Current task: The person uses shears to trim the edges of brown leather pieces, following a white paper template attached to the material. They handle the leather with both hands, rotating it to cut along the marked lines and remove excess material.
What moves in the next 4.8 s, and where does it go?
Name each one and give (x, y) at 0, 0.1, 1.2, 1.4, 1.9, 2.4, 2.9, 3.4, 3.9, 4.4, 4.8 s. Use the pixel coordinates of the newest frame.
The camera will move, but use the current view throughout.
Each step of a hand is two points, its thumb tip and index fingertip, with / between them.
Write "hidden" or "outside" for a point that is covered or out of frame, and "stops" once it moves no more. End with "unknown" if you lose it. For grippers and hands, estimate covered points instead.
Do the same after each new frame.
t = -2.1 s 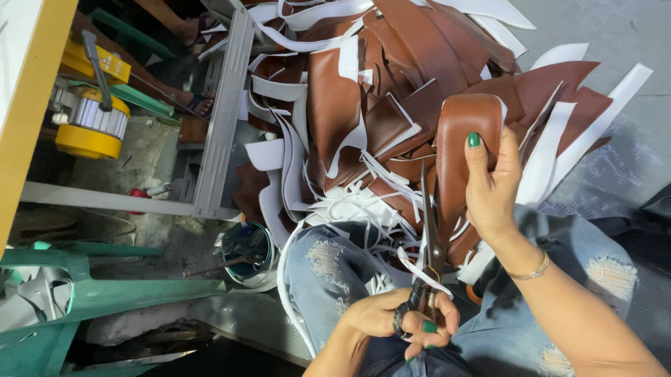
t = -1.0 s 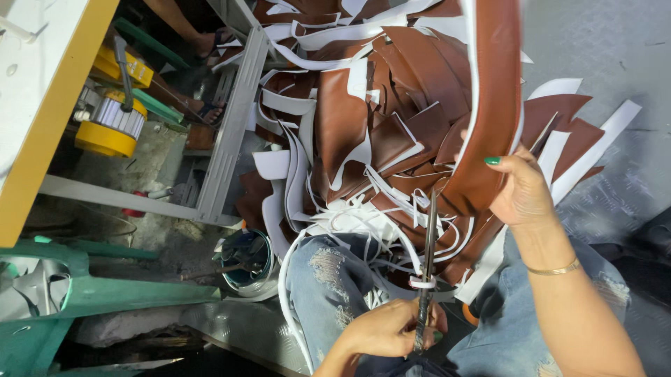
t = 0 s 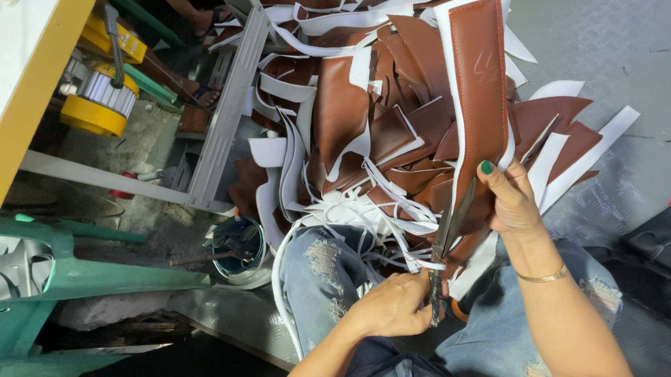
long brown leather strip with white backing: (482, 131) (482, 131) (476, 139) (471, 138) (479, 141) (482, 141) (449, 165) (448, 155) (464, 160) (462, 161) (452, 166)
left hand: (434, 305)/(432, 286) (434, 305)/(434, 285) (421, 307)/(412, 292) (429, 306)/(434, 289) (433, 315)/(435, 292) (434, 307)/(443, 298) (431, 319)/(452, 307) (439, 317)/(456, 313) (434, 301)/(438, 285) (438, 311)/(448, 299) (438, 329)/(461, 318)
right hand: (487, 167)/(483, 158) (486, 165)/(482, 155) (484, 168)/(476, 153) (477, 169)/(473, 165) (485, 169)/(477, 157) (482, 170)/(478, 152) (450, 188)/(453, 152) (451, 188)/(450, 156) (468, 173)/(460, 155) (464, 176)/(455, 156) (452, 186)/(441, 166)

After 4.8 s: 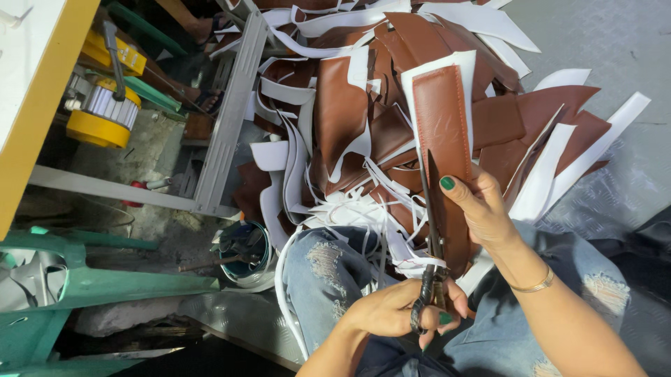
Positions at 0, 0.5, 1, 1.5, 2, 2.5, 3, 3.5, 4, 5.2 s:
metal shears with black handles: (434, 249) (429, 243) (432, 254) (439, 266) (439, 258) (433, 246) (425, 240) (424, 283) (424, 298) (380, 233)
long brown leather strip with white backing: (448, 162) (438, 170) (453, 190) (453, 206) (451, 220) (442, 222) (442, 226) (473, 234) (484, 249) (459, 268)
left hand: (437, 328)/(460, 317) (441, 314)/(458, 311) (438, 325)/(448, 316) (449, 341)/(456, 328) (452, 325)/(466, 322) (448, 318)/(460, 312) (445, 307)/(458, 304) (422, 363)/(438, 355) outside/(428, 375) (417, 269)/(414, 278)
right hand: (447, 183)/(437, 163) (437, 190)/(424, 176) (475, 167)/(454, 155) (456, 168)/(444, 168) (442, 184)/(430, 175) (436, 193)/(421, 187) (432, 202)/(416, 197) (447, 224)/(445, 225) (461, 248)/(444, 245) (426, 280)/(427, 259)

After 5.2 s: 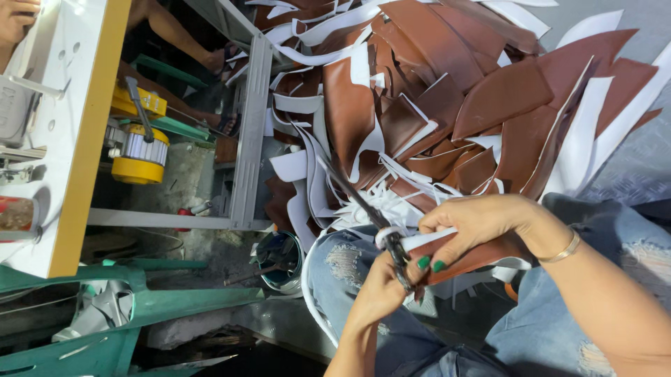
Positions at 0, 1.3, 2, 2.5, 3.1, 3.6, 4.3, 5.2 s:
metal shears with black handles: (386, 230) (387, 219) (444, 279) (446, 272) (447, 271) (433, 254) (428, 248) (438, 270)
long brown leather strip with white backing: (472, 254) (437, 155) (458, 159) (449, 166) (449, 167) (436, 178) (434, 183) (451, 189)
left hand: (425, 261)/(427, 270) (423, 228)/(421, 228) (448, 356)/(448, 353) (447, 352)/(467, 346) (457, 347)/(463, 353) (438, 320)/(458, 323) (432, 311)/(456, 310) (432, 343)/(456, 340)
right hand: (439, 271)/(440, 250) (435, 170)/(432, 169) (473, 125)/(460, 123) (461, 133)/(447, 121) (463, 134)/(449, 121) (445, 151)/(437, 149) (440, 160)/(434, 155) (455, 134)/(448, 130)

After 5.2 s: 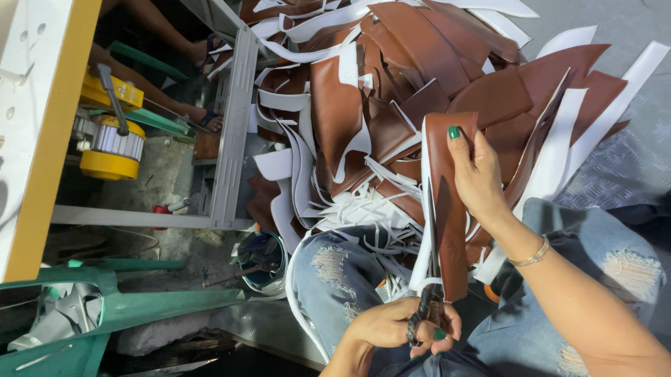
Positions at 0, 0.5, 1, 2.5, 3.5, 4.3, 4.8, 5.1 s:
metal shears with black handles: (433, 270) (424, 254) (420, 246) (433, 269) (425, 263) stops
long brown leather strip with white backing: (447, 188) (437, 200) (431, 204) (447, 179) (446, 186) (444, 171) (448, 171) (442, 154)
left hand: (427, 343)/(450, 340) (430, 323)/(445, 325) (420, 315)/(441, 317) (432, 342)/(451, 338) (429, 319)/(441, 312) (431, 320)/(441, 309) (439, 332)/(450, 337) (434, 332)/(451, 331)
right hand: (453, 134)/(445, 130) (436, 150)/(436, 150) (431, 158)/(428, 157) (458, 130)/(453, 120) (469, 128)/(442, 137) (459, 142)/(446, 144) (466, 140)/(452, 145) (453, 149)/(443, 150)

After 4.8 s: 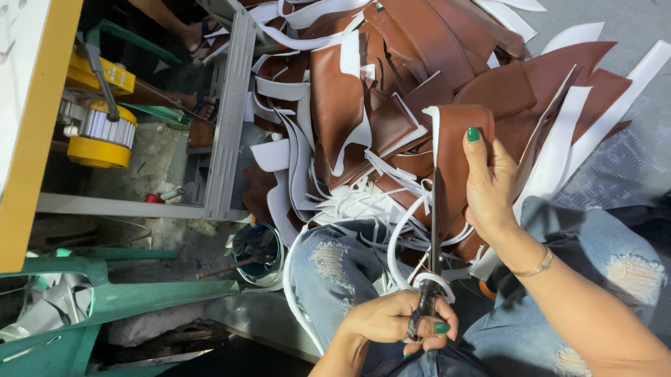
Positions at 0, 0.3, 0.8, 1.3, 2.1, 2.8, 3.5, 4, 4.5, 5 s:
metal shears with black handles: (434, 264) (432, 261) (428, 256) (426, 256) (426, 261) (428, 257) (429, 258) (430, 261) (432, 261) (421, 246)
long brown leather strip with white backing: (454, 168) (449, 151) (436, 167) (438, 161) (447, 172) (446, 125) (446, 132) (441, 132) (438, 137) (423, 151)
left hand: (438, 330)/(448, 335) (434, 331)/(450, 329) (427, 329)/(447, 326) (427, 330)/(450, 323) (425, 328)/(432, 325) (432, 319)/(442, 304) (431, 319)/(442, 305) (431, 329)/(451, 313) (441, 332)/(453, 335) (432, 320)/(449, 303)
right hand: (474, 137)/(459, 142) (461, 146)/(449, 146) (449, 155)/(436, 150) (451, 154)/(439, 156) (491, 124)/(449, 128) (453, 146)/(443, 129) (457, 147)/(446, 133) (447, 155)/(437, 137) (450, 152)/(439, 139) (445, 172)/(430, 152)

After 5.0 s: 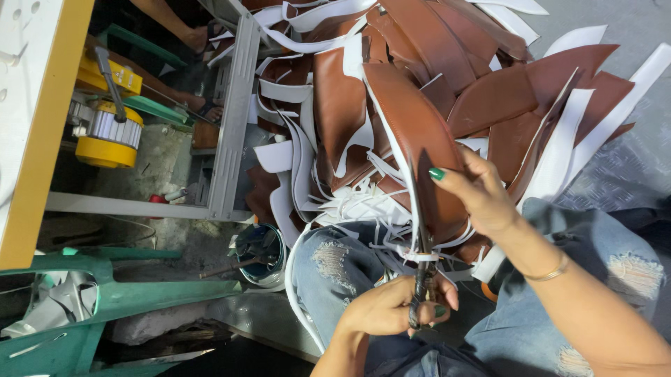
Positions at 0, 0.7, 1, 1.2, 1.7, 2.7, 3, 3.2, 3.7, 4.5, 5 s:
metal shears with black handles: (423, 246) (432, 261) (434, 261) (436, 265) (437, 255) (401, 226) (427, 253) (439, 255) (439, 259) (427, 241) (413, 235)
long brown leather strip with white backing: (425, 152) (462, 122) (463, 122) (465, 122) (434, 145) (407, 164) (439, 161) (444, 157) (449, 158) (427, 177) (419, 182)
left hand: (433, 319)/(450, 303) (436, 316)/(441, 300) (434, 322)/(446, 315) (442, 330)/(456, 327) (441, 329)/(460, 326) (423, 289)/(442, 277) (435, 297)/(440, 281) (444, 306)/(450, 286) (446, 312)/(460, 301) (434, 313)/(460, 304) (433, 299)/(448, 296)
right hand: (445, 172)/(431, 153) (464, 141)/(457, 124) (464, 143)/(457, 124) (468, 144)/(460, 124) (445, 161)/(433, 144) (419, 189)/(407, 177) (452, 158)/(435, 144) (453, 153)/(446, 160) (457, 157)/(447, 146) (435, 172)/(415, 169) (426, 184)/(411, 181)

